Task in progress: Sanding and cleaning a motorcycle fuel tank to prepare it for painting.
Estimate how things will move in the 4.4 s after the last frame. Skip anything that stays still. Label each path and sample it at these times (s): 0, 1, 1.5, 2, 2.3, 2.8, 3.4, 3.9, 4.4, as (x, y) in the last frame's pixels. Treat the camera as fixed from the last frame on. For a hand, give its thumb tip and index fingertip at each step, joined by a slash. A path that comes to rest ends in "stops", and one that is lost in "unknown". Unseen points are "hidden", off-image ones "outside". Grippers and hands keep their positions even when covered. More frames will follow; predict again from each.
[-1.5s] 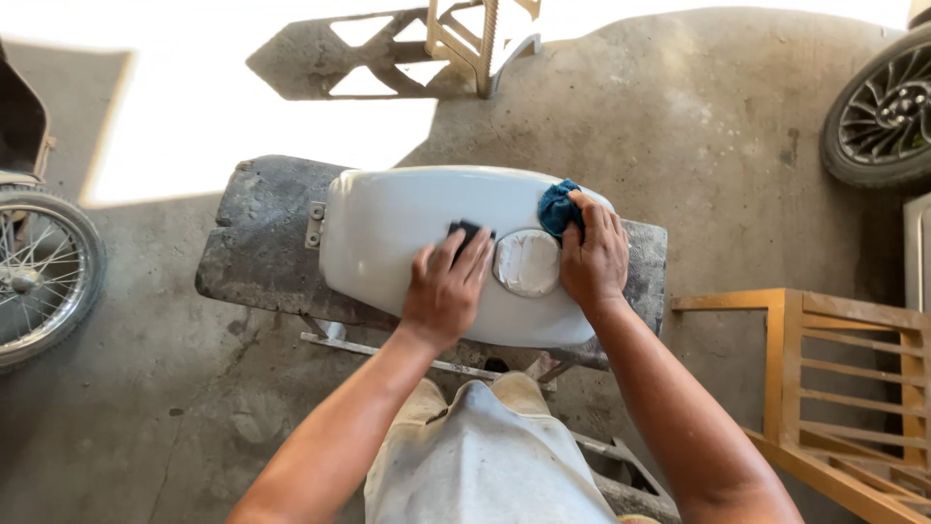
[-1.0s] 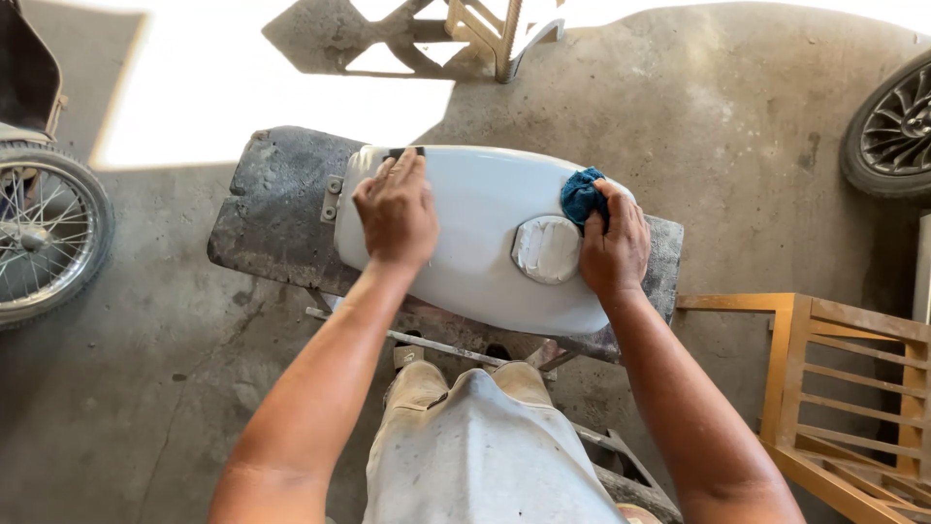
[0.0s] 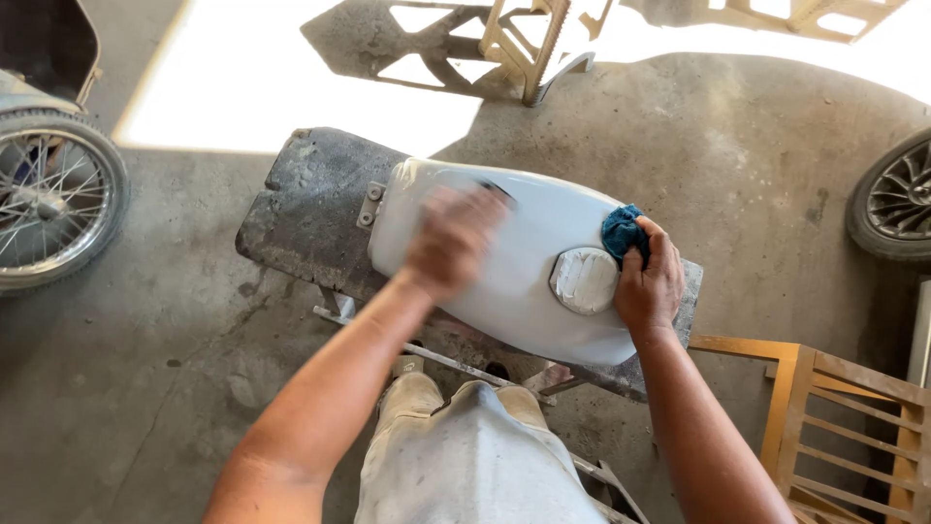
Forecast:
black sandpaper piece: (490, 196) (334, 218) (456, 246) (411, 192) (503, 238) (422, 190) (488, 223) (394, 278) (350, 236)
teal cloth rag: (624, 233) (403, 261) (552, 214) (560, 211) (562, 212) (564, 213) (559, 214) (486, 196) (440, 284)
left hand: (479, 216)/(496, 200) (323, 226)/(332, 213) (445, 289)/(462, 257) (441, 225)/(444, 203) (502, 270)/(514, 244) (449, 205)/(456, 188) (480, 255)/(499, 233) (396, 300)/(399, 281) (344, 247)/(343, 228)
right hand: (636, 246)/(642, 219) (397, 310)/(373, 277) (557, 229)/(562, 199) (571, 227)/(574, 199) (572, 228)/(575, 200) (575, 226)/(577, 199) (571, 226)/(575, 198) (473, 229)/(474, 186) (453, 334)/(429, 306)

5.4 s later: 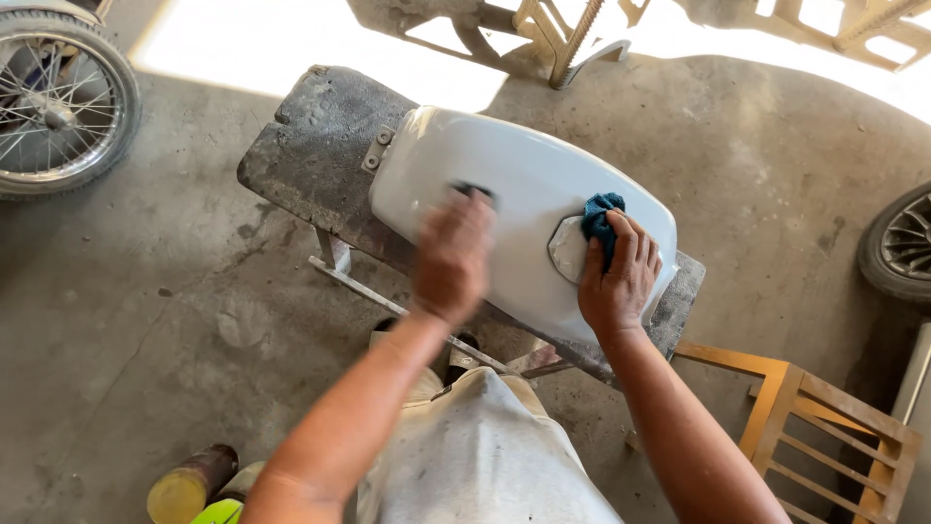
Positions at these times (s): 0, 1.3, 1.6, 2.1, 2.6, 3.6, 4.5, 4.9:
black sandpaper piece: (471, 196) (447, 206) (446, 206) (456, 213) (456, 209) (449, 218) (349, 210) (403, 201)
teal cloth rag: (602, 220) (600, 219) (599, 219) (599, 220) (600, 216) (512, 166) (498, 162) (507, 162)
left hand: (485, 234)/(488, 205) (467, 242)/(449, 202) (466, 229)/(447, 197) (472, 236)/(445, 201) (468, 240)/(444, 193) (443, 244)/(450, 219) (337, 221)/(339, 216) (403, 226)/(406, 193)
right hand: (595, 239)/(609, 212) (593, 241)/(608, 213) (592, 243)/(605, 216) (593, 238)/(604, 212) (595, 236)/(608, 209) (501, 197)/(509, 164) (492, 189)/(504, 163) (497, 186)/(511, 162)

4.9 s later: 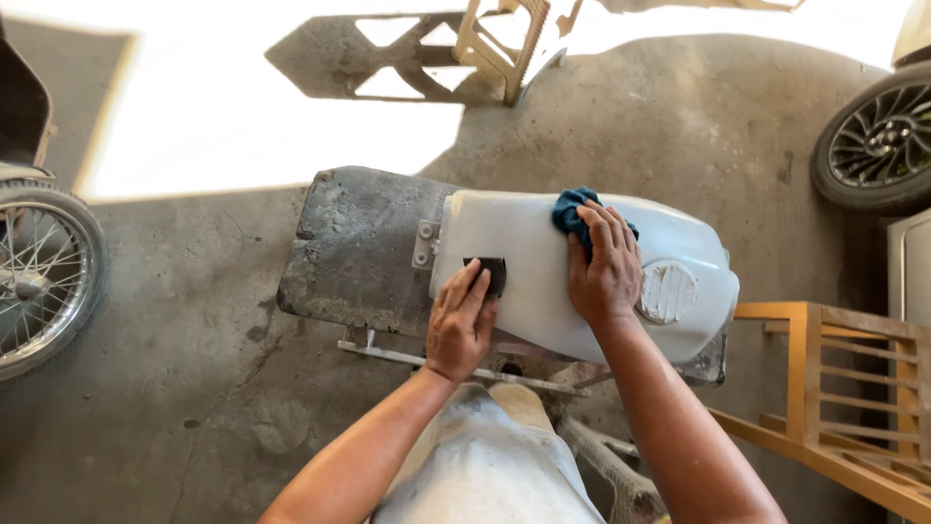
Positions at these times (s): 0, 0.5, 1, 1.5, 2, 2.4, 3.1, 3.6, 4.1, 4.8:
black sandpaper piece: (486, 277) (474, 250) (465, 272) (455, 279) (493, 220) (486, 193) (503, 219) (488, 223) (559, 194) (561, 187)
teal cloth rag: (577, 211) (576, 208) (575, 203) (573, 206) (578, 212) (608, 208) (628, 220) (672, 203) (644, 202) (674, 193)
left hand: (494, 301)/(486, 269) (470, 273)/(472, 256) (462, 290)/(464, 272) (455, 287)/(455, 267) (487, 245)/(492, 223) (486, 210)/(485, 198) (503, 236)/(512, 220) (499, 241)/(501, 225) (549, 220)/(552, 199) (562, 210)/(561, 194)
right hand: (573, 236)/(582, 211) (569, 233)/(578, 208) (570, 229)/(578, 203) (570, 232)/(576, 207) (584, 228)/(591, 205) (613, 221)/(619, 202) (638, 228)/(644, 208) (689, 203)/(693, 190) (656, 205)/(653, 190) (683, 194)/(679, 181)

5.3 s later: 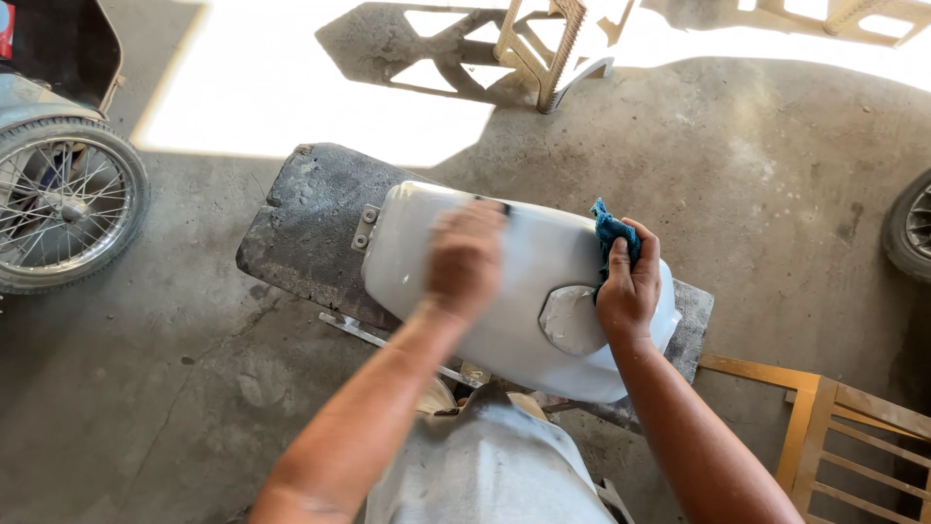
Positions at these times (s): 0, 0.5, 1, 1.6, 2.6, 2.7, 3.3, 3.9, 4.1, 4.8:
black sandpaper piece: (495, 210) (476, 257) (335, 244) (406, 218) (403, 205) (406, 199) (406, 200) (369, 276) (398, 213) (400, 250)
teal cloth rag: (612, 234) (575, 235) (421, 223) (484, 244) stops
left hand: (495, 224)/(496, 207) (472, 289)/(479, 265) (326, 246)/(337, 256) (403, 240)/(410, 218) (410, 217)/(403, 203) (406, 213)/(404, 202) (404, 211)/(408, 194) (366, 292)/(372, 268) (395, 224)/(400, 215) (385, 262)/(389, 235)
right hand: (620, 241)/(621, 225) (574, 249)/(585, 224) (389, 252)/(395, 235) (473, 268)/(483, 245) (468, 273)/(480, 247) (468, 272)/(479, 247) (468, 272)/(480, 245) (468, 273)/(481, 248) stops

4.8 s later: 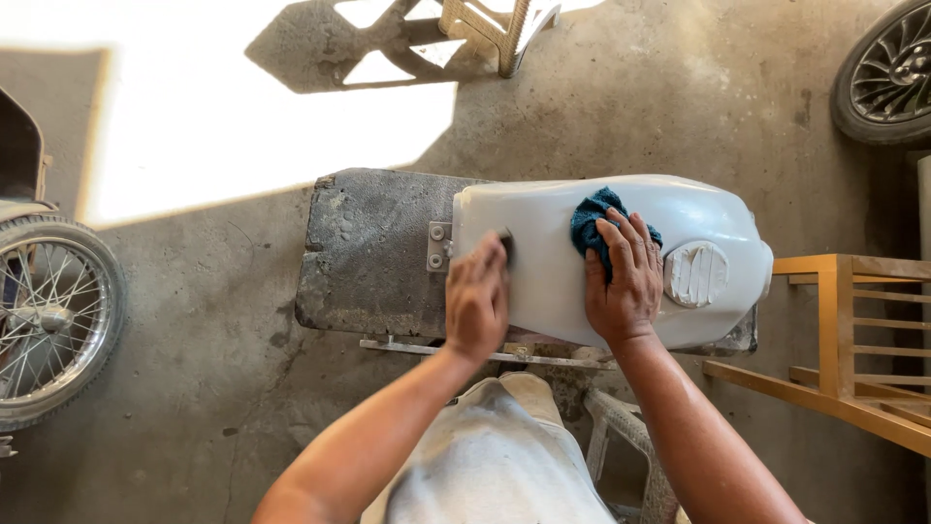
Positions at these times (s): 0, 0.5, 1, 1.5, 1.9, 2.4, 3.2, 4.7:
black sandpaper piece: (503, 246) (517, 226) (529, 209) (630, 229) (647, 212) (591, 208) (435, 273) (522, 259)
teal cloth rag: (601, 220) (600, 222) (608, 223) (667, 198) (665, 185) (674, 184) (565, 201) (729, 296)
left hand: (492, 263)/(487, 235) (520, 261)/(536, 235) (524, 225)/(535, 223) (612, 247)/(622, 227) (638, 230)/(644, 210) (579, 229)/(584, 212) (439, 283)/(435, 268) (519, 285)/(525, 257)
right hand: (593, 250)/(601, 223) (597, 248)/(604, 223) (607, 246)/(613, 224) (674, 205)/(675, 186) (679, 192)/(679, 173) (683, 189)/(682, 171) (540, 236)/(546, 195) (741, 295)/(750, 273)

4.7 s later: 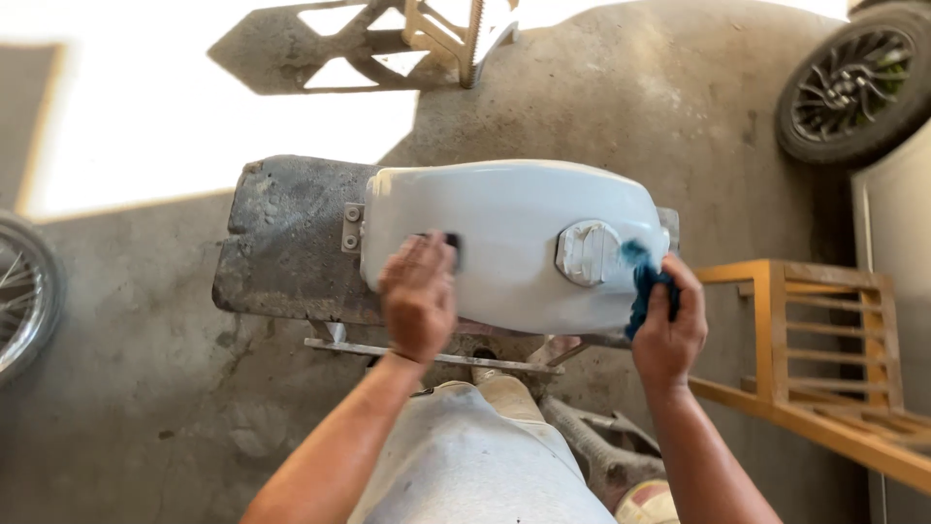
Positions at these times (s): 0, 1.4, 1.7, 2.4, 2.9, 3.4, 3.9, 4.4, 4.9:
black sandpaper piece: (448, 247) (476, 240) (527, 217) (535, 214) (392, 266) (324, 270) (325, 269) (328, 259) (369, 222)
teal cloth rag: (647, 287) (599, 198) (601, 197) (599, 200) (571, 183) (435, 271) (431, 187) (507, 253) (556, 295)
left hand: (446, 273)/(451, 246) (473, 260)/(470, 238) (517, 238)/(522, 221) (542, 220)/(539, 218) (393, 281)/(390, 269) (315, 275)/(325, 271) (315, 274)/(325, 268) (319, 263)/(330, 254) (361, 227)/(369, 214)
right hand: (659, 286)/(665, 264) (611, 226)/(605, 204) (612, 224)/(606, 204) (611, 225)/(605, 203) (578, 202)/(574, 173) (430, 320)/(407, 294) (407, 210)/(410, 205) (503, 286)/(501, 255) (557, 328)/(552, 303)

